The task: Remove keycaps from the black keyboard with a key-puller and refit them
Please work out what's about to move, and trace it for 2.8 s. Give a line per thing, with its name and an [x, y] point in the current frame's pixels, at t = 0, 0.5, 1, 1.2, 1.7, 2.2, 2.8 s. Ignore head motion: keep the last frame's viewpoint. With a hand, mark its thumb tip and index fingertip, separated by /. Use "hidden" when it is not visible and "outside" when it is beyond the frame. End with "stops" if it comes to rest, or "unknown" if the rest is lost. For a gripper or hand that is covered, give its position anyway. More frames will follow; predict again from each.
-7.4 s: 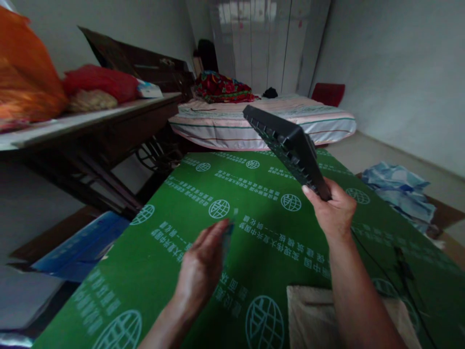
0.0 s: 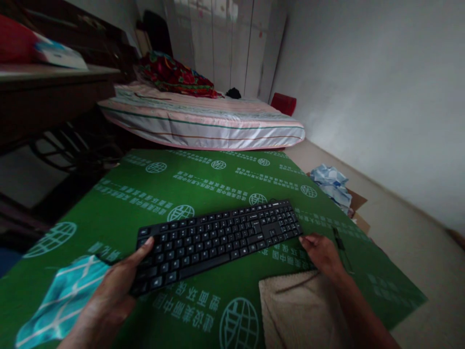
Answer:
black keyboard: [222, 240] [226, 241] [230, 242] [230, 242] [233, 242] [232, 243] [237, 248]
right hand: [301, 238]/[302, 250] [302, 246]/[301, 249] [301, 252]/[300, 249] [304, 254]/[303, 250] [299, 244]/[304, 235] [295, 242]/[300, 234] [298, 248]/[303, 240]

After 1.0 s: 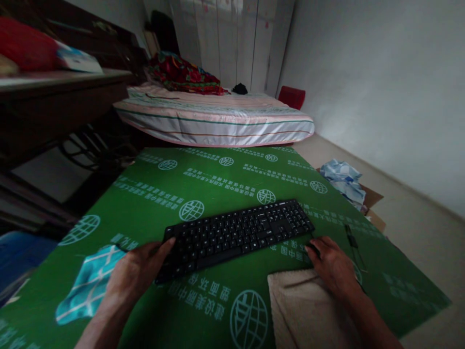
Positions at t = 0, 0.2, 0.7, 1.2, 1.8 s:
right hand: [310, 247]/[309, 244] [313, 249]/[312, 246] [308, 239]/[313, 231] [304, 237]/[309, 229] [306, 243]/[312, 236]

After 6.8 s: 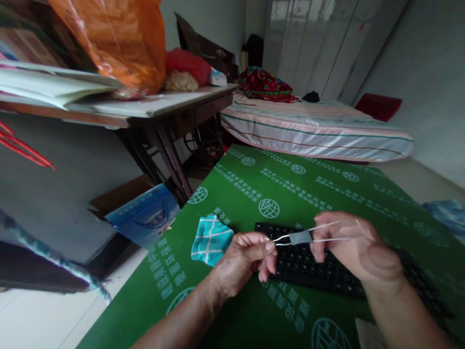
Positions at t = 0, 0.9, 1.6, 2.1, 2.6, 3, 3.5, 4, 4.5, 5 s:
wire key-puller: [300, 238] [278, 212] [272, 216] [268, 217] [269, 217] [269, 217] [271, 218] [272, 219] [275, 217] [277, 214]
left hand: [277, 245]/[274, 260] [250, 232]/[251, 224] [249, 231]/[253, 225] [248, 234]/[255, 232] [258, 234]/[266, 228] [259, 235]/[266, 229] [261, 235]/[267, 229] [263, 230]/[268, 229] [265, 228]/[267, 230] [261, 228]/[264, 224]
right hand: [373, 255]/[316, 223] [267, 214]/[269, 217] [261, 220]/[264, 219] [259, 222]/[263, 222] [259, 225]/[264, 220] [259, 222]/[264, 221] [261, 222]/[266, 220] [262, 223]/[266, 221] [263, 221]/[269, 219] [264, 219]/[270, 215]

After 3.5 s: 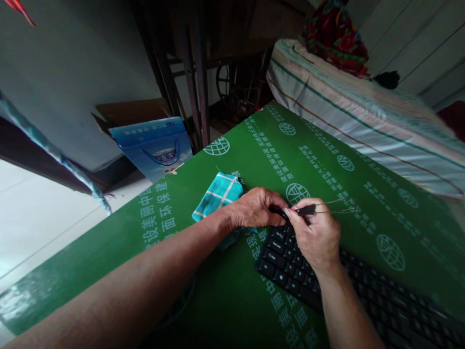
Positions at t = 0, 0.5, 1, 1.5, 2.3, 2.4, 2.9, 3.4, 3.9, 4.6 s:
wire key-puller: [307, 210] [308, 212] [313, 212] [319, 210] [328, 207] [329, 206] [329, 202] [320, 201] stops
black keycap: hidden hidden hidden [287, 211] [283, 203] [281, 201] [295, 181] [294, 160] stops
left hand: [283, 224]/[293, 221] [287, 220]/[293, 221] [290, 218]/[289, 220] [285, 217]/[289, 212] [284, 208]/[283, 207] [283, 206]/[282, 206] [295, 184]/[295, 184] [298, 163]/[296, 161] [296, 162]/[293, 160] [294, 161]/[295, 160]
right hand: [289, 210]/[296, 210] [290, 211]/[297, 211] [294, 210]/[302, 211] [298, 209]/[308, 207] [307, 203]/[316, 202] [309, 201]/[317, 201] [314, 195]/[315, 198] [305, 194]/[307, 199] stops

